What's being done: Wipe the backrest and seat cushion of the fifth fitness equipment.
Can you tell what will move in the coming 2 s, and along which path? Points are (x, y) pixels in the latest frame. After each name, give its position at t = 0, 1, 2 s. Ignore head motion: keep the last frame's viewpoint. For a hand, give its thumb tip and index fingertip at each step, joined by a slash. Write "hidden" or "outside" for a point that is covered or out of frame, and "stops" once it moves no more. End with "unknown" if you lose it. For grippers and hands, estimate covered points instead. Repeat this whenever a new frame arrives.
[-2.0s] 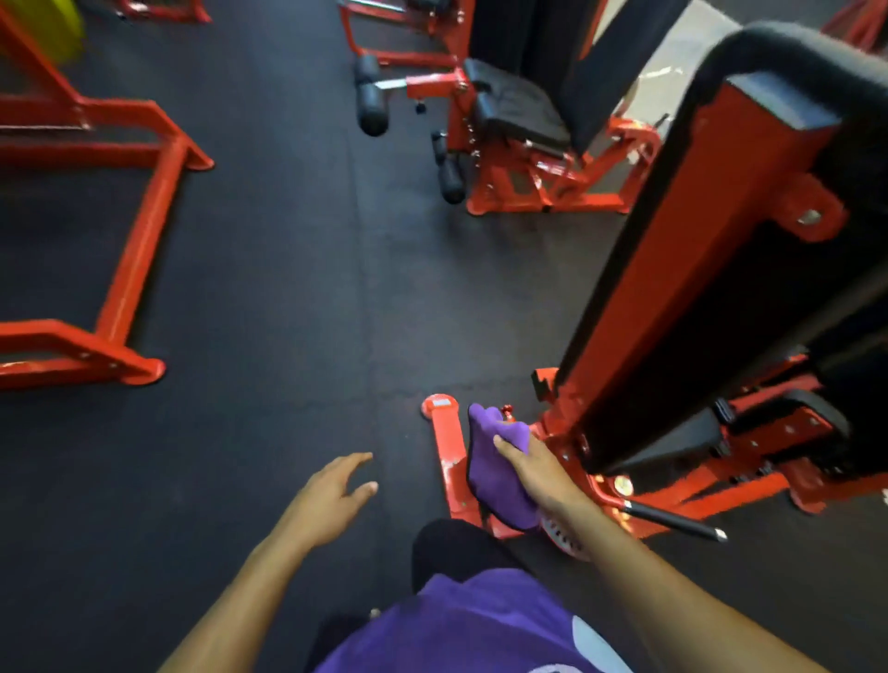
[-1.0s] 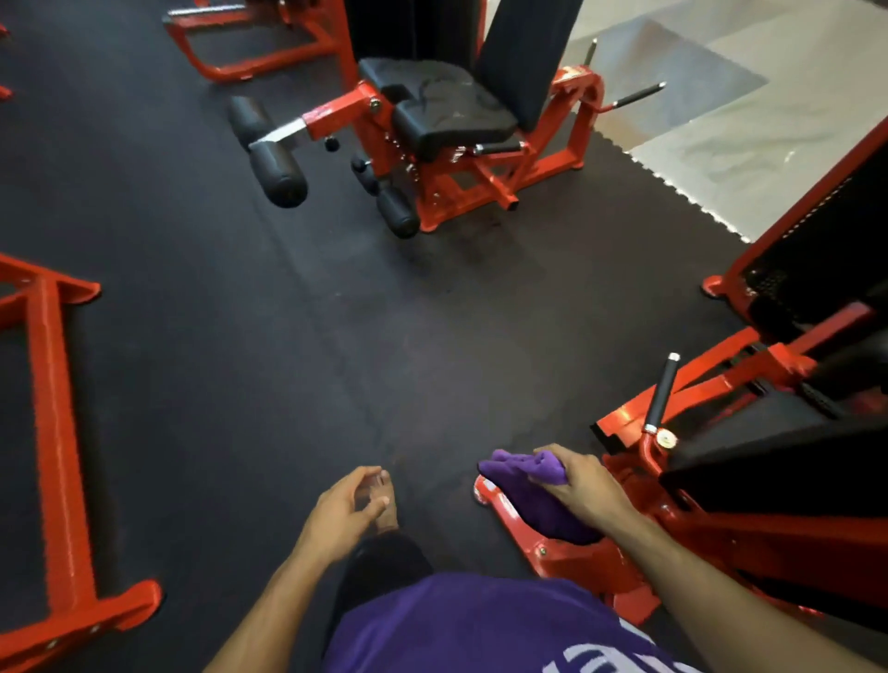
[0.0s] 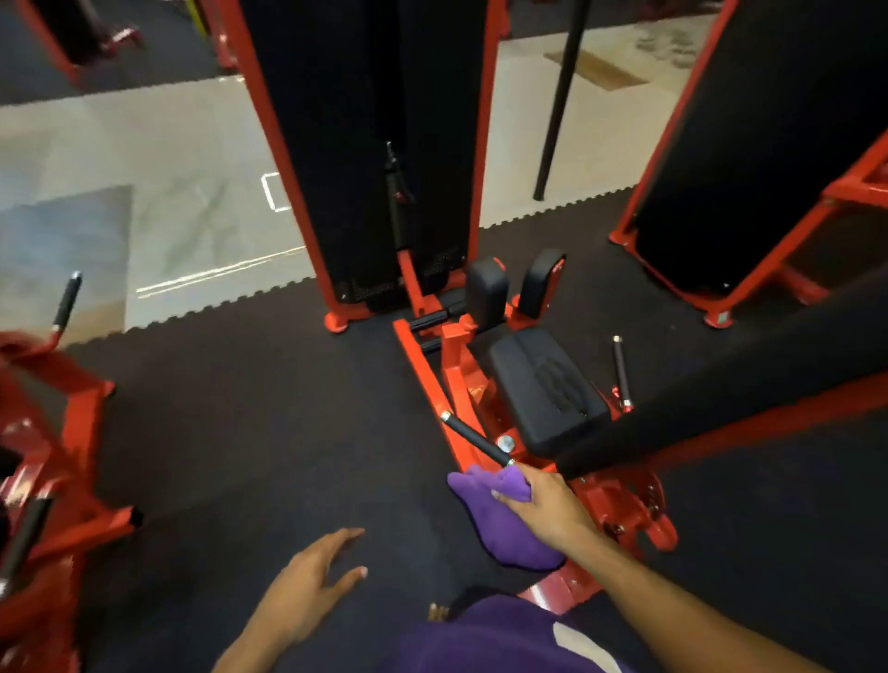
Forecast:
purple microfiber cloth: (502, 516) (559, 373) outside
left hand: (361, 563)/(360, 524) (596, 300)/(640, 282) outside
right hand: (492, 482)/(504, 487) (618, 368)/(616, 373) outside

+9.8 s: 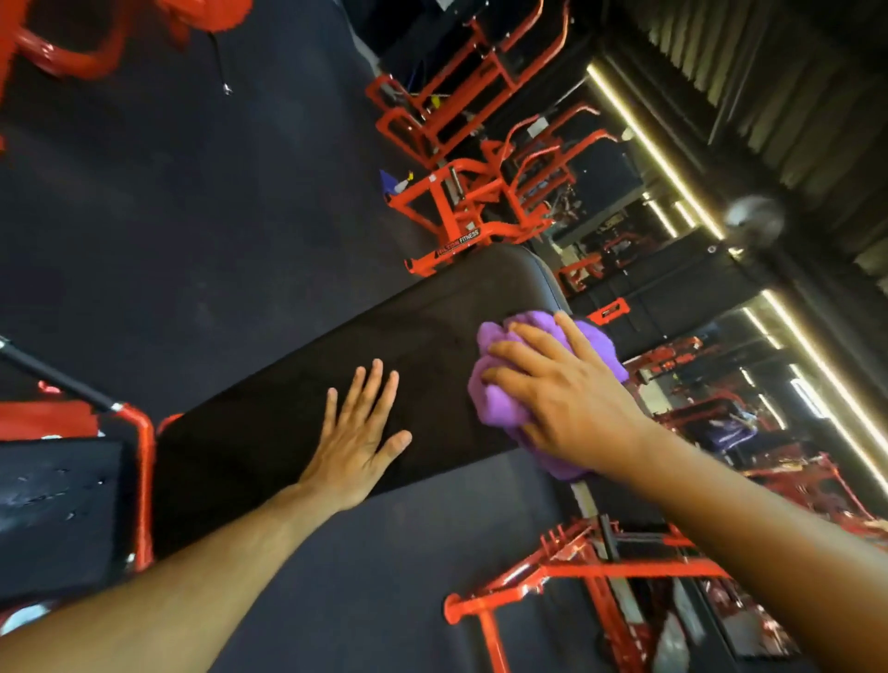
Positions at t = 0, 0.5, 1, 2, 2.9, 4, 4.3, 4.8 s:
purple microfiber cloth: (541, 384) (523, 386) (432, 306) (428, 309) (425, 427) (347, 352) (290, 398) (281, 418)
left hand: (406, 430)/(391, 374) (370, 445)/(353, 393) (345, 446)/(324, 402) (307, 463)/(287, 428) (301, 464)/(285, 427) (245, 486)/(224, 450) (259, 475)/(237, 447) (255, 484)/(238, 448)
right hand: (512, 406)/(493, 373) (501, 413)/(471, 387) (411, 336)/(396, 303) (395, 326)/(383, 305) (409, 455)/(378, 440) (322, 367)/(313, 356) (284, 418)/(256, 415) (277, 437)/(255, 444)

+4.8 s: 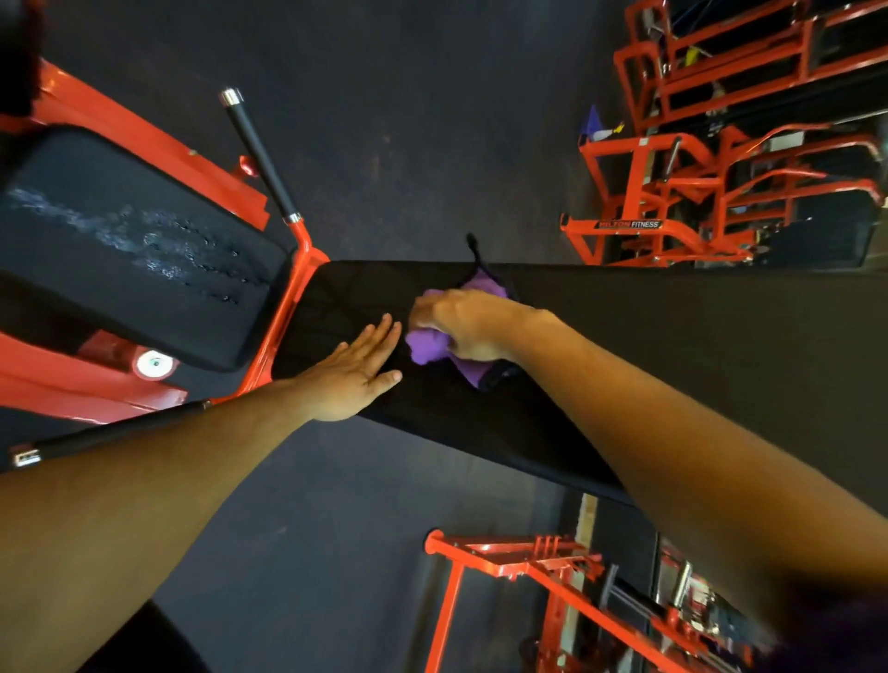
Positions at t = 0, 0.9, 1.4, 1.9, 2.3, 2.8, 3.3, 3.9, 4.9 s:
purple microfiber cloth: (465, 327) (491, 375) (437, 295) (420, 301) (388, 304) (320, 297) (317, 295) (327, 331) (342, 385)
left hand: (398, 373)/(395, 326) (394, 376)/(397, 328) (211, 315)/(216, 257) (197, 302)/(200, 250) (195, 290)/(207, 235) (192, 278)/(202, 231) stops
right hand: (453, 345)/(425, 338) (480, 393)/(452, 370) (413, 305)/(395, 278) (397, 315)/(384, 307) (372, 316)/(348, 307) (307, 313)/(300, 311) (294, 309)/(280, 298) (304, 343)/(295, 324) (325, 403)/(299, 383)

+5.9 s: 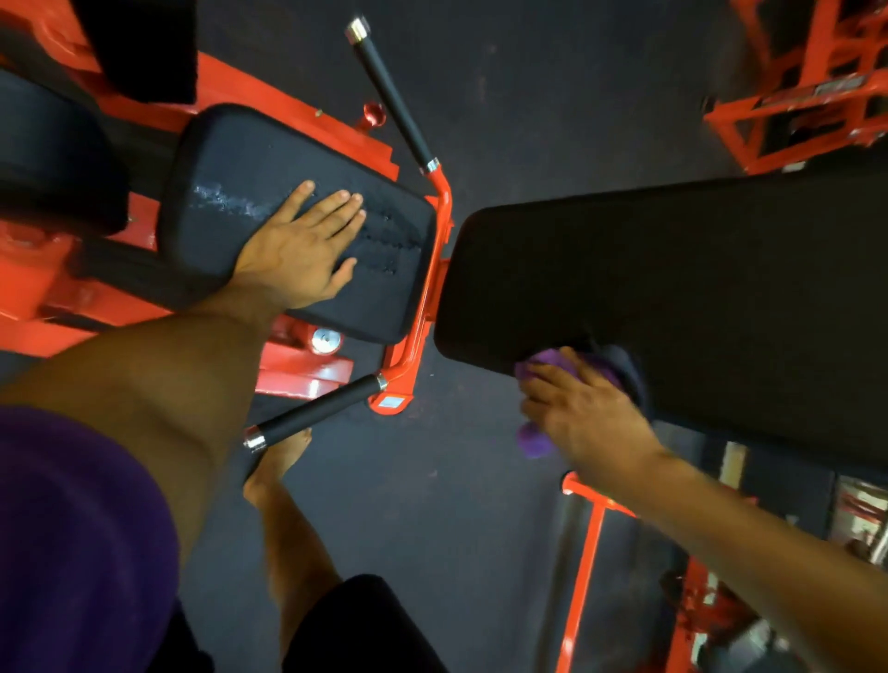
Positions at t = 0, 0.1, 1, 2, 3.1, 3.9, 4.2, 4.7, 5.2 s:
purple microfiber cloth: (572, 395) (613, 384) (460, 385) (397, 318) (379, 350) (342, 327) (321, 323) (280, 312) (216, 290)
left hand: (348, 253)/(353, 200) (353, 255)/(360, 202) (316, 242)/(323, 182) (304, 198)/(311, 142) (310, 219)/(360, 218) (302, 216)/(360, 215) stops
right hand: (573, 454)/(534, 417) (601, 430)/(565, 386) (442, 385)/(430, 340) (400, 315)/(416, 291) (399, 341)/(411, 347) (358, 327)/(362, 335) (341, 331)/(354, 346) (291, 325)/(300, 341) (258, 289)/(265, 308)

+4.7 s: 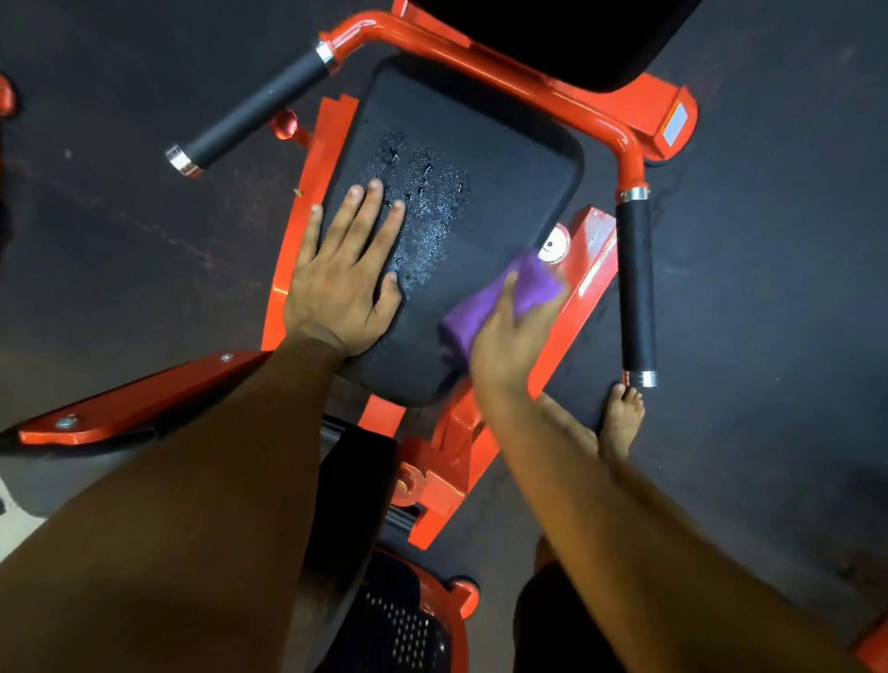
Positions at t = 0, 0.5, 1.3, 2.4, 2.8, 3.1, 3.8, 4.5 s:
purple microfiber cloth: (499, 308) (460, 382) (348, 108) (333, 137) (279, 315) (312, 187) (404, 191) (323, 341)
left hand: (387, 275)/(388, 199) (388, 275)/(390, 201) (382, 267)/(383, 207) (401, 306)/(342, 286) (402, 308)/(344, 288) (404, 308)/(342, 287) (376, 388)/(326, 349) (276, 533)/(190, 497)
right hand: (517, 304)/(540, 290) (465, 348)/(490, 331) (336, 137)/(331, 132) (325, 192)/(316, 190) (288, 326)/(278, 330) (310, 224)/(296, 221) (348, 210)/(348, 215) (344, 378)/(270, 348)

